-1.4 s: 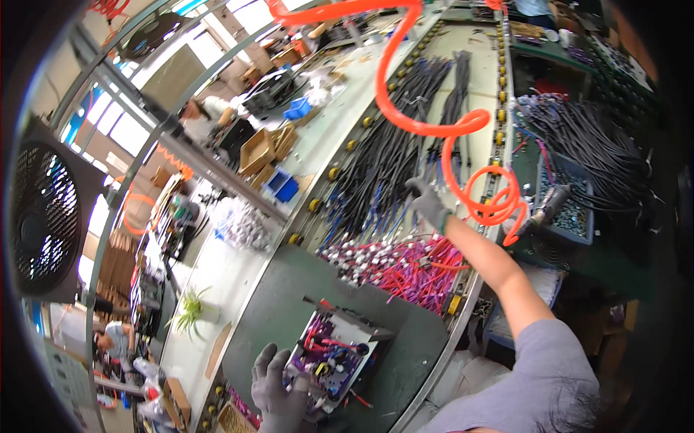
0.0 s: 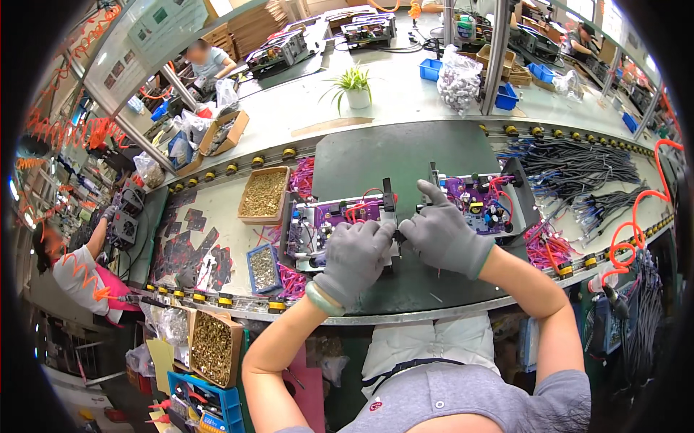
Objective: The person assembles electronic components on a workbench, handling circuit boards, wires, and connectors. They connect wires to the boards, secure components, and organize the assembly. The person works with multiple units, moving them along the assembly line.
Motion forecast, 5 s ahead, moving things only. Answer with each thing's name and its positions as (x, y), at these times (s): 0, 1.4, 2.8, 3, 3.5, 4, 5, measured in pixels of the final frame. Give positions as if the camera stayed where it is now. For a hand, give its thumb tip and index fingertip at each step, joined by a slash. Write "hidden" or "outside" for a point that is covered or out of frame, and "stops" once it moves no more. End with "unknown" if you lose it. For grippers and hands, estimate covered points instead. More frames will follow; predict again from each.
black power cable: (401, 235) (426, 235) (413, 241) (431, 238) (416, 239) (410, 245) (488, 257)
left hand: (382, 243)/(392, 225) (368, 196)/(368, 194) (374, 214)/(369, 212) (388, 198)/(375, 200) (388, 197)/(384, 193) (368, 211)/(361, 213) (313, 191)/(315, 179)
right hand: (413, 236)/(417, 235) (380, 195)/(372, 182) (397, 211)/(401, 194) (399, 191)/(393, 172) (399, 189)/(388, 169) (403, 207)/(398, 180) (494, 186)/(494, 159)

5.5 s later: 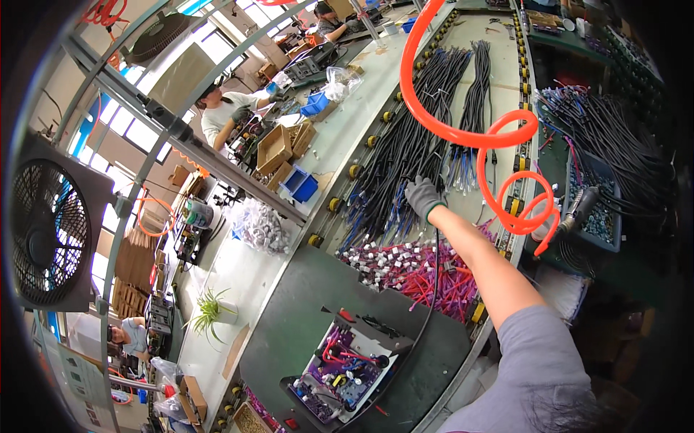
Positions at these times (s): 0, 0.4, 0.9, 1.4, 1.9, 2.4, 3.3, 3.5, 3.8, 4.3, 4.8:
black power cable: (423, 162) (422, 180) (372, 330) (383, 324) (382, 326) (377, 335) (379, 332) (379, 328) (380, 332) (377, 335) (371, 344)
left hand: outside (260, 428)/(258, 421) (289, 358)/(280, 345) (382, 342)/(376, 342) (321, 370)/(320, 366) (334, 321)/(335, 315) (351, 332)/(345, 330) (346, 330)/(342, 332) (345, 333)/(342, 335) (346, 328)/(345, 334) (345, 334)/(344, 324)
right hand: (412, 199)/(408, 192) (408, 188)/(414, 192) (389, 317)/(379, 316) (395, 314)/(390, 310) (383, 312)/(356, 301) (344, 314)/(313, 316) (358, 319)/(332, 299) (361, 313)/(343, 293) (360, 317)/(345, 299) (356, 318)/(338, 297) (347, 322)/(321, 311)

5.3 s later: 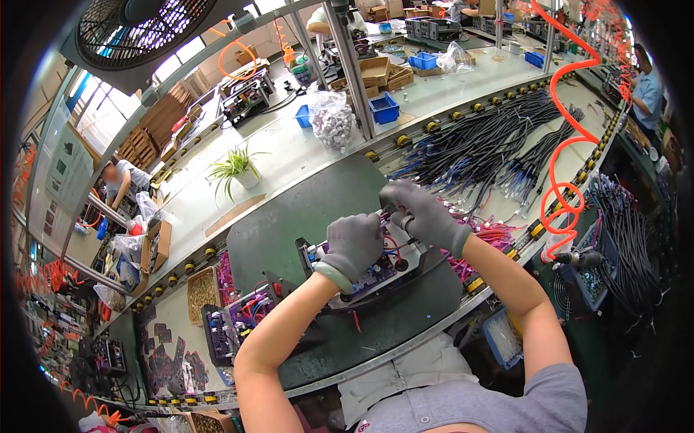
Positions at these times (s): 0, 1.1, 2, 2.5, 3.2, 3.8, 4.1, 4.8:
open chassis with purple circuit board: (243, 323) (243, 323) (272, 318) (259, 281) (276, 312) stops
open chassis with purple circuit board: (360, 263) (360, 263) (363, 247) (345, 218) (377, 240) stops
black power cable: (407, 245) (406, 245) hidden hidden hidden (421, 188) stops
pneumatic screwdriver with orange coiled hose: (583, 260) (583, 260) hidden hidden hidden (579, 250) (575, 246) (425, 305)
left hand: (380, 229)/(373, 229) (380, 229)/(377, 228) (265, 354)/(254, 343) (244, 298)/(246, 305) (230, 371)/(222, 366) (235, 363)/(232, 365) (227, 362)/(225, 362) (216, 356)/(219, 359)
right hand: (393, 216)/(385, 197) (397, 212)/(390, 202) (380, 280)/(358, 264) (333, 189)/(332, 182) (405, 205)/(395, 184) (564, 236)/(569, 219) (562, 226)/(564, 214) (473, 244)/(441, 246)

